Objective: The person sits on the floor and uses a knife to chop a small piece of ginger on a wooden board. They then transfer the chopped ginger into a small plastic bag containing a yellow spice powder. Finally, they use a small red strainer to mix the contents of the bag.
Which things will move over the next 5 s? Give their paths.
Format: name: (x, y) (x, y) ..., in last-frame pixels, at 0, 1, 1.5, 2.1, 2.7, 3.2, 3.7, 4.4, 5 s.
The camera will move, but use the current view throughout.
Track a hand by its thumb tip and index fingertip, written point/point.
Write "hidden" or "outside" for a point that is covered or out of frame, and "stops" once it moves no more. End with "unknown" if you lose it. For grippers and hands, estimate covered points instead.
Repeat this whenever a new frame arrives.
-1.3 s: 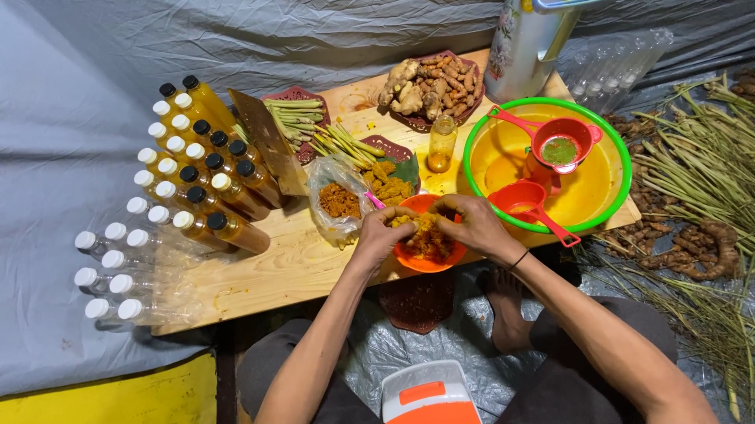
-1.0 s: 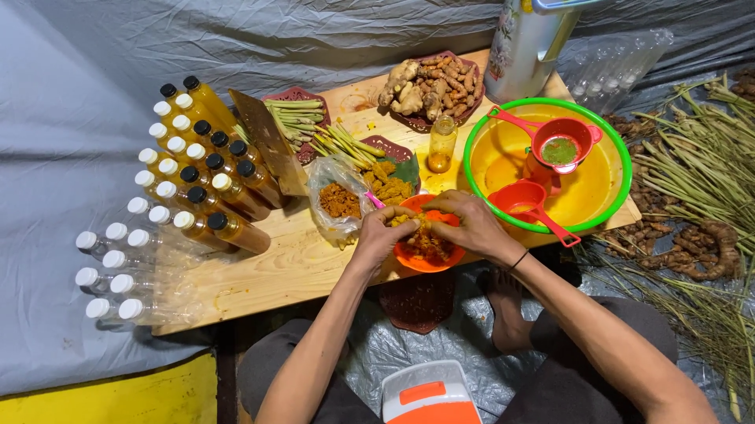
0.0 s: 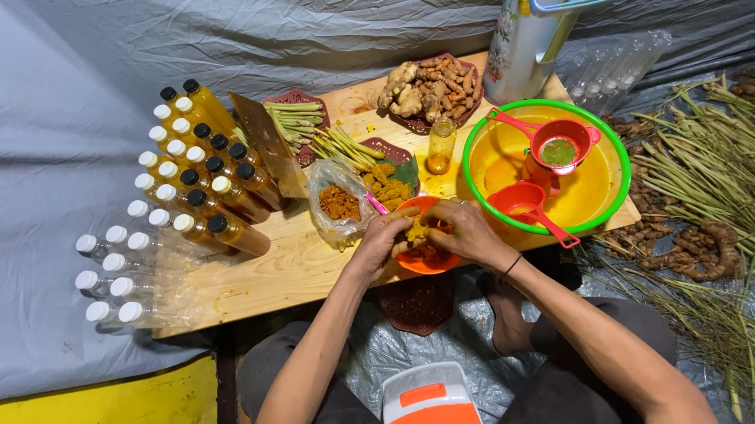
left hand: (410, 221)/(415, 211) (421, 240)/(424, 219) (414, 219)/(419, 210) (409, 223)/(417, 209) (419, 228)/(417, 216) (420, 222)/(420, 215) (411, 222)/(416, 209) (395, 196)/(426, 201) (420, 225)/(420, 211)
right hand: (427, 233)/(423, 222) (433, 226)/(430, 221) (426, 237)/(423, 227) (419, 239)/(421, 222) (436, 217)/(429, 213) (431, 231)/(424, 213) (427, 226)/(424, 215) (426, 228)/(420, 214) (426, 234)/(420, 217)

